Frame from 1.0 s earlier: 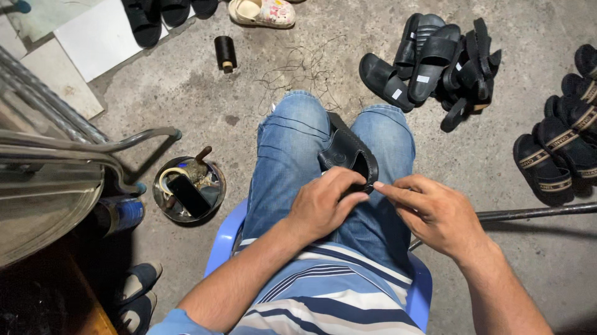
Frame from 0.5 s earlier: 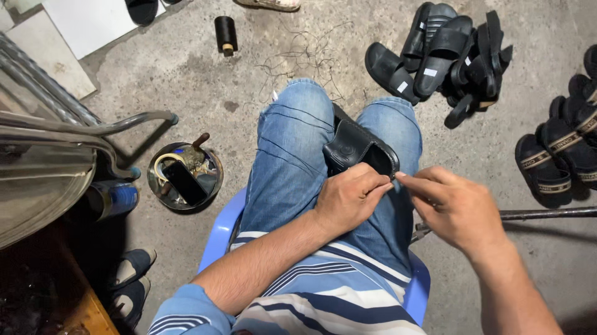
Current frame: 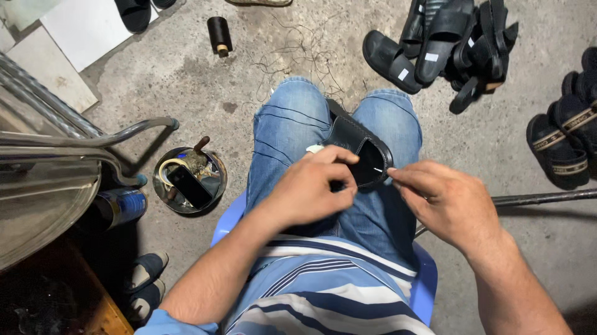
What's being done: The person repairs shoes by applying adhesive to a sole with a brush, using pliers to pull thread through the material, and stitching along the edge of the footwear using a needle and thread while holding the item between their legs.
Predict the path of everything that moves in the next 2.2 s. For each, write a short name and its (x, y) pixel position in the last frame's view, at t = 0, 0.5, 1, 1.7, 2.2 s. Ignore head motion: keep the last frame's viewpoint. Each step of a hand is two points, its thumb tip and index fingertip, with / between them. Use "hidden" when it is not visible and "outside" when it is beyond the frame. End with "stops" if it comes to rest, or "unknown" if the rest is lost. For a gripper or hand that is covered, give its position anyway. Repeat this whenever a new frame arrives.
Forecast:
stitching awl with brass collar: (392, 176) (401, 185) (412, 195) (416, 190) (413, 199)
left hand: (349, 194)/(353, 194) (375, 188)/(395, 172) (357, 179)/(377, 159) (365, 181)/(371, 173) (350, 202)/(352, 174)
right hand: (399, 186)/(392, 173) (400, 195)/(388, 180) (383, 197)/(382, 192) (386, 183)/(386, 178) (383, 197)/(396, 212)

